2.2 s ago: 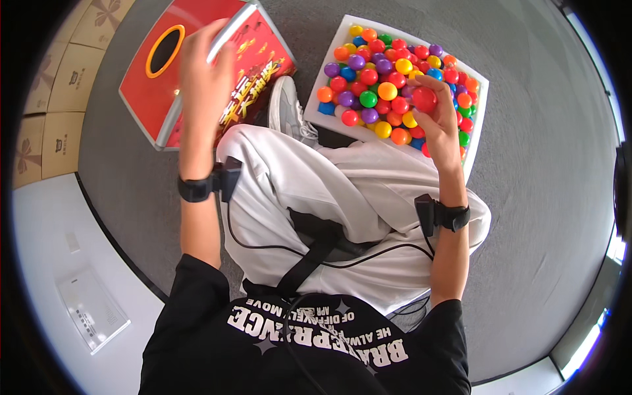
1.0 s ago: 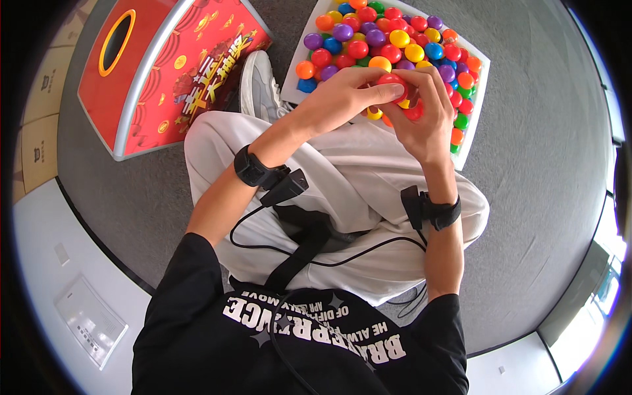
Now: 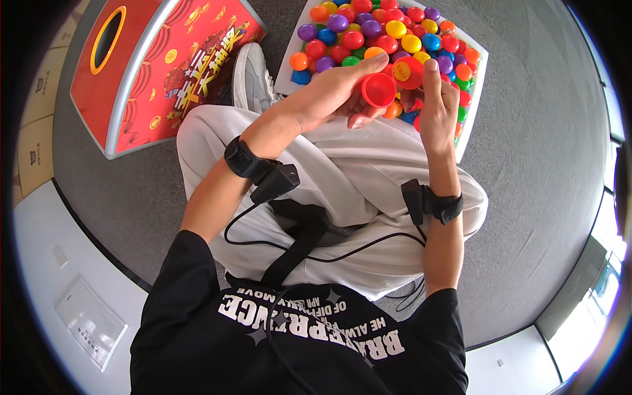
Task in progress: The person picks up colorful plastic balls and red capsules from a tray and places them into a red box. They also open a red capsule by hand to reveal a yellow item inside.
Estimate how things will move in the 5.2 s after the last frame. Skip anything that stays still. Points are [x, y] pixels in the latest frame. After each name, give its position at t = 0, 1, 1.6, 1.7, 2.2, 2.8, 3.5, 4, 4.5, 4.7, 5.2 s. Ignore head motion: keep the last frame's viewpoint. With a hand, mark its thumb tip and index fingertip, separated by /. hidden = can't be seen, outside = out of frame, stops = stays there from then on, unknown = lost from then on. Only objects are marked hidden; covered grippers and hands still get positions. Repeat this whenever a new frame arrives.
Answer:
red capsule ball: [392, 82] [383, 86] [387, 89] [387, 89] [389, 85] [392, 81] [134, 7] hidden hidden hidden hidden
left hand: [385, 55]/[381, 110] [377, 64]/[355, 107] [383, 70]/[368, 109] [383, 69]/[367, 108] [382, 62]/[377, 101] [386, 67]/[387, 85] [141, 12]/[133, 2] [107, 39]/[112, 28] [117, 29]/[119, 21] [120, 28]/[120, 16] [118, 22]/[120, 27]
right hand: [432, 61]/[399, 87] [382, 76]/[387, 71] [392, 77]/[386, 69] [392, 77]/[386, 68] [391, 80]/[386, 63] [372, 88]/[385, 65] [372, 94]/[376, 59] [317, 188]/[301, 171] [456, 251]/[459, 249] [431, 279]/[437, 285] [366, 330]/[381, 333]

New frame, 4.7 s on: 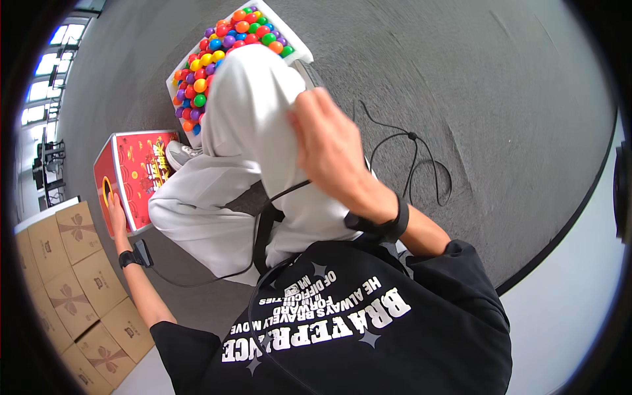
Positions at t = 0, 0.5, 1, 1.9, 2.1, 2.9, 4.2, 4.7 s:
red capsule ball: hidden hidden hidden hidden hidden hidden [206, 151] [136, 157]
red capsule ball: hidden hidden hidden hidden hidden hidden [219, 165] [155, 172]
left hand: [115, 192]/[111, 188] [110, 188]/[114, 191] [110, 195]/[112, 198] [114, 189]/[117, 195] [120, 185]/[117, 190] [130, 192]/[121, 190] [122, 209]/[120, 197] [115, 190]/[120, 170]
right hand: [296, 120]/[303, 117] [252, 206]/[253, 195] [256, 191]/[255, 190] [320, 115]/[316, 110] [335, 102]/[330, 91] [246, 48]/[245, 33] [205, 148]/[202, 137] [126, 130]/[127, 172]

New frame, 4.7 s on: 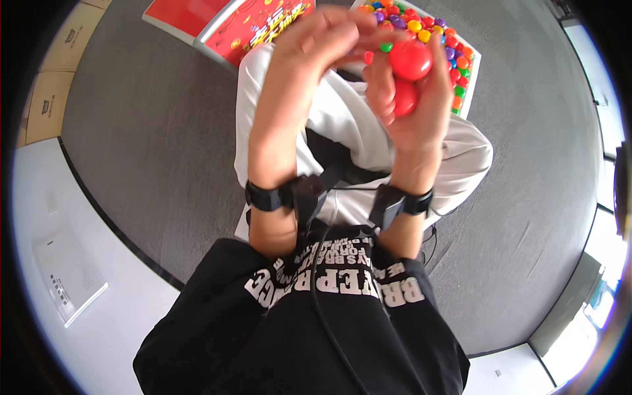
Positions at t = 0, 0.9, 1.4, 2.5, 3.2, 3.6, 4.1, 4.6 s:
red capsule ball: [410, 59] [372, 72] [367, 97] [373, 82] [352, 71] [370, 89] [370, 88] [364, 87]
red capsule ball: [402, 98] [407, 117] [412, 133] [433, 126] [404, 122] [411, 111] [404, 103] [398, 105]
left hand: [348, 25]/[368, 20] [382, 98]/[365, 40] [363, 106]/[372, 71] [356, 94]/[361, 48] [328, 73]/[338, 42] [357, 104]/[369, 66] [363, 104]/[377, 72] [359, 99]/[370, 69]
right hand: [439, 37]/[380, 40] [358, 83]/[380, 63] [357, 122]/[379, 84] [397, 100]/[407, 76] [369, 95]/[377, 77] [381, 81]/[397, 75] [384, 79]/[390, 78] [375, 83]/[374, 76]

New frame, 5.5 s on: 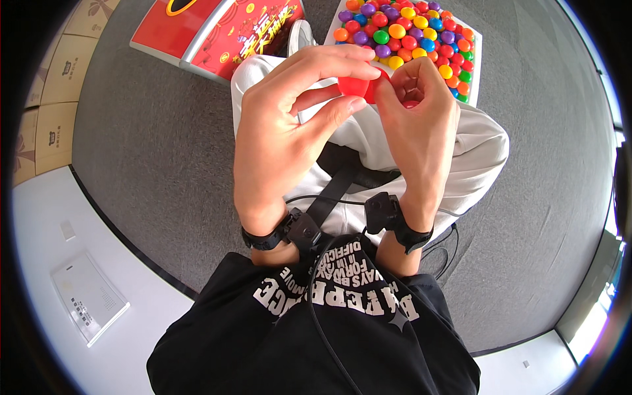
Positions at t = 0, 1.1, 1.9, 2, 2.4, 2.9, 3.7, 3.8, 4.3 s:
red capsule ball: [363, 85] [380, 103] [384, 124] [384, 119] [388, 113] [262, 52] hidden hidden hidden
red capsule ball: [411, 105] [428, 115] [424, 118] [427, 117] [428, 117] [439, 146] [460, 138] [469, 136] [452, 142]
left hand: [360, 101]/[369, 72] [365, 85]/[373, 55] [384, 120]/[395, 77] [388, 139]/[402, 75] [385, 153]/[402, 72] [272, 42]/[270, 34] [194, 26]/[191, 13] [218, 131]/[219, 117] [269, 249]/[268, 248]
right hand: [382, 81]/[394, 81] [389, 92]/[391, 84] [395, 103]/[409, 101] [395, 99]/[408, 97] [397, 99]/[402, 91] [430, 102]/[417, 85] [435, 114]/[429, 96] [445, 111]/[437, 96] [443, 108]/[432, 92]

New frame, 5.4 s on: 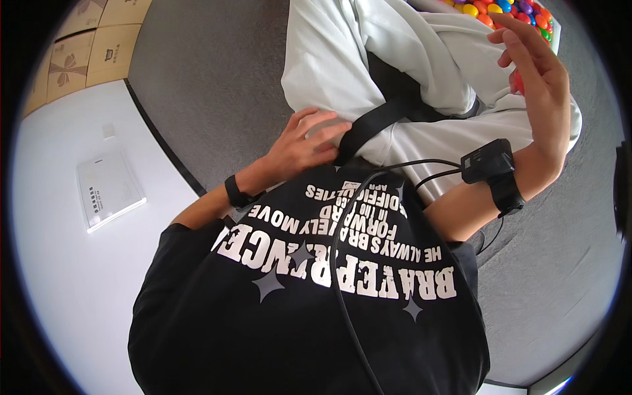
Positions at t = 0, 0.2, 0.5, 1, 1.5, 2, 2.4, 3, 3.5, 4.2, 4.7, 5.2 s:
red capsule ball: [517, 82] [510, 78] [519, 88] [512, 74] [516, 84] [516, 87] [512, 82] [513, 93] [497, 77] [491, 76] [479, 60] outside
silver smartphone: hidden hidden hidden hidden hidden hidden [305, 179] [197, 12] outside outside stops
left hand: [325, 153]/[333, 149] [327, 151]/[333, 147] [333, 143]/[334, 140] [306, 151]/[308, 135] [331, 141]/[338, 123] [316, 154]/[316, 129] [287, 201]/[297, 192] [153, 38]/[158, 24] outside outside outside outside
right hand: [509, 37]/[495, 21] [496, 32]/[478, 13] [503, 40]/[488, 20] [493, 27]/[480, 13] [503, 35]/[487, 17] [508, 38]/[488, 31] [505, 34]/[480, 19] [504, 55]/[486, 39] [486, 44]/[468, 33] [480, 45]/[464, 35] [471, 29]/[457, 20] outside

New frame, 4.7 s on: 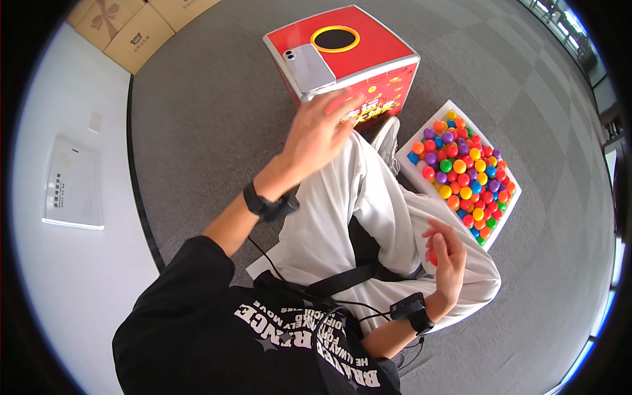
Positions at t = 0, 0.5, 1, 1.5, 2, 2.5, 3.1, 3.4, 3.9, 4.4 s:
red capsule ball: [433, 256] [402, 212] [394, 213] [382, 202] [380, 208] [396, 207] [426, 211] [432, 210] [430, 211] [426, 209]
silver smartphone: [309, 68] [309, 68] [309, 68] [309, 68] [309, 68] [309, 68] [301, 64] [298, 58] stops
left hand: [350, 120]/[360, 97] [398, 208]/[419, 191] [378, 190]/[395, 183] [380, 209]/[385, 170] [380, 218]/[383, 182] [302, 66]/[296, 60] [320, 53]/[290, 31] [315, 61]/[288, 36] [317, 62]/[302, 34] [316, 64]/[304, 37]
right hand: [438, 234]/[431, 222] [399, 218]/[428, 180] [369, 223]/[404, 199] [368, 218]/[394, 189] [365, 221]/[385, 191] [377, 219]/[401, 192] [413, 221]/[428, 197] [423, 218]/[435, 198] [420, 218]/[432, 198] [417, 214]/[427, 196]

